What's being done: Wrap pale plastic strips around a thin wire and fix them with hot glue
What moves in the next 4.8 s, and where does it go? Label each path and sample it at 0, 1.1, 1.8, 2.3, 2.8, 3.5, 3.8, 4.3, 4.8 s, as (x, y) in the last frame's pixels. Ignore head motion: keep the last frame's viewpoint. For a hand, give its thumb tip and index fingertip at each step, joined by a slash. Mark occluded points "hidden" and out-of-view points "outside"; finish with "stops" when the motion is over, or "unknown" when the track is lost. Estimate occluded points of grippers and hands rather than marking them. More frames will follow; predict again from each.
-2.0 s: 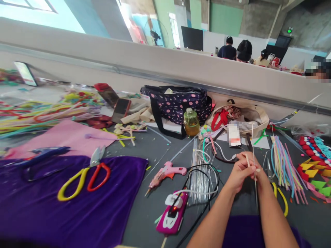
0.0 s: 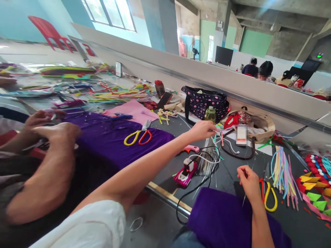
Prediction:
white charging cable: (217, 150) (215, 143) (212, 140) (210, 131) (213, 135) (211, 134) (209, 132) (214, 136) (210, 128)
green pipe cleaner: hidden (212, 135) (212, 115) (207, 145) stops
short thin bent wire: (245, 195) (218, 153) hidden hidden hidden hidden hidden hidden hidden
left hand: (214, 133)/(217, 133) (201, 133)/(207, 128) (206, 120)/(211, 119) (213, 108)/(213, 105) (215, 113)/(216, 111) (191, 111)/(191, 109) (178, 103)/(174, 101) (192, 112)/(189, 110) (184, 106)/(182, 105)
right hand: (239, 169)/(237, 173) (219, 138)/(216, 139) (225, 155)/(225, 151) (225, 155)/(224, 153) (220, 147)/(222, 138) (238, 138)/(237, 140) (236, 145)/(235, 148) (230, 144)/(228, 146) (223, 158)/(220, 149)

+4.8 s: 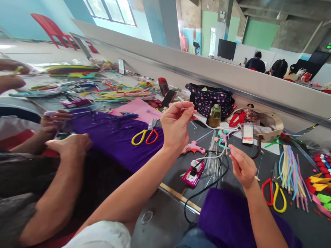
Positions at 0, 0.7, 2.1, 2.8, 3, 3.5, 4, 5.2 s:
white charging cable: (220, 130) (209, 127) (178, 151) (231, 201) (216, 205) outside outside (170, 189)
short thin bent wire: hidden hidden hidden (254, 216) (260, 226) hidden hidden hidden
left hand: (195, 107)/(192, 106) (157, 110)/(145, 108) (142, 158)/(137, 150) (150, 205)/(151, 186) (156, 223)/(153, 231) (111, 218)/(116, 214) (151, 218)/(152, 220) (173, 195)/(179, 181)
right hand: (234, 160)/(231, 152) (228, 164)/(222, 156) (244, 155)/(249, 150) (242, 162)/(235, 169) (266, 168)/(251, 174) outside outside (210, 200)/(205, 192)

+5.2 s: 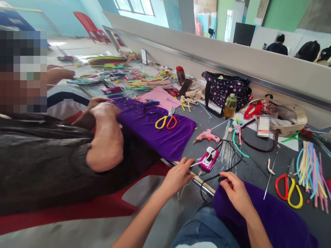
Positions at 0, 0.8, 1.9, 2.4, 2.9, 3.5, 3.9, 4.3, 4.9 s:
wire stem with cream strip: (271, 172) (271, 172) (271, 172) (271, 172) (271, 172) (271, 172) (273, 170) (267, 175) (262, 179)
white charging cable: (187, 169) (200, 171) stops
short thin bent wire: hidden hidden (285, 191) (287, 184) (292, 175) (273, 156) (279, 155) (275, 156) (278, 156)
left hand: (190, 174)/(195, 162) (210, 167)/(203, 147) (275, 189)/(274, 190) unknown
right hand: (224, 183)/(219, 176) (242, 183)/(239, 179) (281, 192)/(281, 205) (282, 188)/(282, 185) (295, 178)/(293, 176) (272, 158)/(270, 161) (278, 156)/(276, 157) (267, 159)/(266, 159) (263, 163)/(263, 161)

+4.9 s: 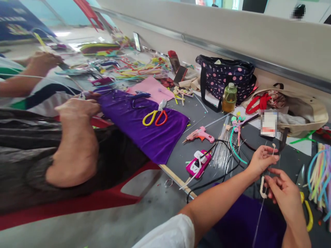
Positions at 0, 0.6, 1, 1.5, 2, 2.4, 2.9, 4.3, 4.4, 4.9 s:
wire stem with cream strip: (264, 195) (267, 195) (271, 197) (264, 193) (264, 193) (264, 193) (264, 193) (280, 177) (279, 176) (282, 175)
short thin bent wire: (288, 168) (294, 168) (294, 170) (295, 182) (302, 179) (305, 178) (308, 178) (311, 176) stops
left hand: (282, 158)/(274, 152) (281, 159)/(283, 162) (278, 155)/(279, 159) (261, 143)/(275, 150) (273, 155)/(283, 154) (280, 157)/(280, 152) (287, 165)/(277, 146) (294, 184)/(287, 177) (294, 184)/(286, 177) (294, 179)/(287, 172)
right hand: (266, 177)/(267, 172) (287, 171)/(286, 165) (292, 173)/(287, 167) (287, 178)/(287, 169) (302, 176)/(297, 171) (306, 174)/(299, 167) (307, 174)/(299, 167) (309, 173)/(304, 171) (308, 173)/(303, 171) (313, 174)/(307, 172)

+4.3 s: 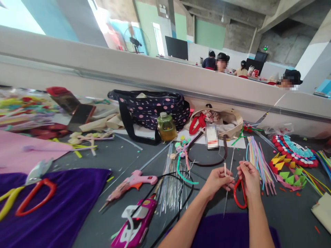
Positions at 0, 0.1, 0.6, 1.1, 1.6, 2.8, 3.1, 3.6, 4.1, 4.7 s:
wire stem with cream strip: (229, 179) (229, 179) (229, 177) (226, 170) (225, 171) (225, 167) (225, 168) (220, 172) stops
short thin bent wire: (243, 165) (244, 166) (244, 165) (236, 160) (235, 157) hidden hidden (227, 156) stops
left hand: (235, 179)/(232, 176) (235, 179)/(232, 176) (233, 175)/(231, 172) (227, 169)/(226, 166) (228, 169)/(225, 167) (225, 167)/(229, 166) (221, 164)/(223, 162) (213, 159)/(213, 161) stops
right hand: (241, 164)/(240, 164) (241, 164)/(240, 164) (243, 163)/(242, 163) (230, 169)/(228, 172) (228, 169)/(227, 174) (226, 169)/(225, 170) (225, 170)/(225, 172) (220, 175)/(221, 178) stops

